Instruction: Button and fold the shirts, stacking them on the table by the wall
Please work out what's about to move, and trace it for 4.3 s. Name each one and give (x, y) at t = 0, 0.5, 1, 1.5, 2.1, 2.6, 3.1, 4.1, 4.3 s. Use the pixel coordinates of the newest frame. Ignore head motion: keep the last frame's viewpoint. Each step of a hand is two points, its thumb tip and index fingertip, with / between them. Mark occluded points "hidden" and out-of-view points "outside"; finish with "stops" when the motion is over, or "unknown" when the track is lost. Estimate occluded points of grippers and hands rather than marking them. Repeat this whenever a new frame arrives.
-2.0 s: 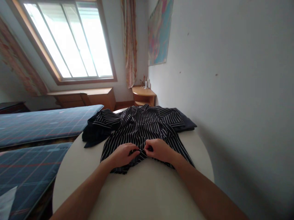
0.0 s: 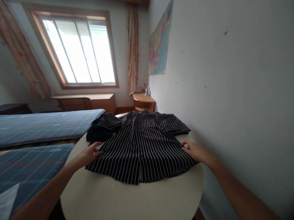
black shirt with white pinstripes: (142, 141) (142, 143) (142, 144) (142, 144) (141, 148) (138, 151) (138, 153) (135, 150) (135, 149)
left hand: (103, 151)/(103, 146) (120, 177)/(124, 170) (132, 177)/(132, 179) (132, 180)/(134, 173) (123, 156)/(124, 148) (107, 150)/(106, 154) (125, 145)/(123, 137) (144, 137)/(142, 132) (143, 138)/(142, 132)
right hand: (183, 147)/(181, 146) (165, 186)/(160, 176) (154, 174)/(153, 169) (149, 179)/(147, 174) (149, 187)/(142, 169) (151, 201)/(141, 170) (146, 181)/(140, 158) (172, 123)/(177, 120) (175, 126)/(176, 123)

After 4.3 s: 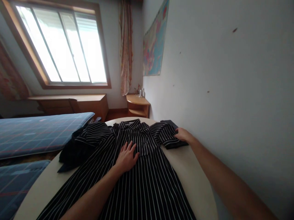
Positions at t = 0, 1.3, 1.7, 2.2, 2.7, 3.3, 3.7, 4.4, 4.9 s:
black shirt with white pinstripes: (127, 167) (127, 166) (129, 164) (129, 163) (129, 163) (127, 160) stops
left hand: (138, 153)/(136, 144) (141, 155)/(140, 147) (140, 155)/(140, 147) (140, 155)/(140, 146) (139, 145)/(138, 141) (129, 130)/(126, 127) (139, 134)/(138, 128) (149, 146)/(147, 137) (145, 140)/(144, 133)
right hand: (174, 135)/(175, 131) (163, 126)/(163, 126) (155, 131)/(156, 129) (157, 128)/(157, 128) (159, 124)/(160, 123) (143, 146)/(143, 139) (157, 134)/(157, 132) (182, 127)/(183, 128) (166, 116)/(167, 115)

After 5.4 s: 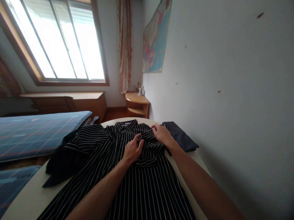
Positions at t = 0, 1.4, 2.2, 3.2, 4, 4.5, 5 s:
left hand: (142, 141)/(141, 135) (140, 146)/(142, 138) (128, 144)/(125, 135) (127, 142)/(127, 141) (123, 143)/(121, 143) (133, 142)/(132, 136) (133, 141)/(132, 136)
right hand: (153, 128)/(151, 128) (155, 128)/(152, 129) (157, 134)/(153, 132) (163, 152)/(158, 151) (163, 152)/(156, 149) (156, 149)/(154, 148) (137, 131)/(140, 130)

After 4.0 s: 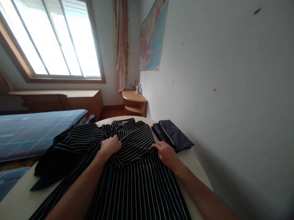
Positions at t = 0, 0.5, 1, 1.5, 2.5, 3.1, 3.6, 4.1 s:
left hand: (119, 142)/(116, 142) (129, 141)/(127, 135) (129, 140)/(127, 135) (125, 139)/(125, 135) (130, 141)/(125, 133) (134, 144)/(132, 134) (141, 157)/(143, 142) (138, 144)/(140, 138)
right hand: (159, 150)/(151, 147) (152, 147)/(149, 146) (133, 130)/(136, 129) (127, 125)/(132, 124) (151, 132)/(152, 134) (161, 148)/(162, 149) (156, 147)/(154, 141) (154, 143)/(150, 138)

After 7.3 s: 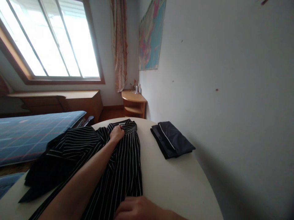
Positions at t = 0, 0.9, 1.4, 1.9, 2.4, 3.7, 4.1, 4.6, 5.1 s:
black shirt with white pinstripes: (113, 170) (112, 175) (123, 167) (124, 173) (120, 182) (117, 182) (116, 185) (117, 187) (117, 197)
left hand: (123, 130)/(123, 128) (123, 151)/(125, 143) (131, 138)/(130, 132) (136, 149)/(139, 147) (143, 194)/(147, 184) outside/(179, 218) outside outside outside

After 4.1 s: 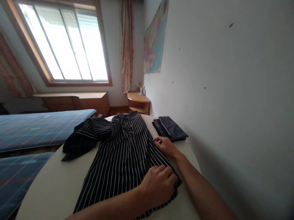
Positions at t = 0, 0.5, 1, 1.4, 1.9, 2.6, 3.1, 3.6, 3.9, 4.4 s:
black shirt with white pinstripes: (125, 154) (127, 154) (127, 158) (128, 160) (126, 155) (127, 151) (128, 150) (128, 148) (128, 153) (129, 155)
left hand: (173, 185)/(172, 183) (165, 204)/(176, 200) outside/(165, 218) (141, 176)/(149, 178) (138, 177)/(145, 178) (136, 173)/(145, 172) (138, 165)/(142, 163) (136, 163)/(138, 164) (135, 164)/(142, 151) (136, 145)/(138, 141)
right hand: (155, 142)/(153, 141) (152, 147)/(149, 141) (151, 151)/(152, 153) (151, 145)/(149, 142) (148, 128)/(149, 126) (147, 120)/(146, 122) (144, 119)/(143, 119) (143, 117)/(142, 117) (141, 119)/(139, 116) (148, 126)/(148, 125)

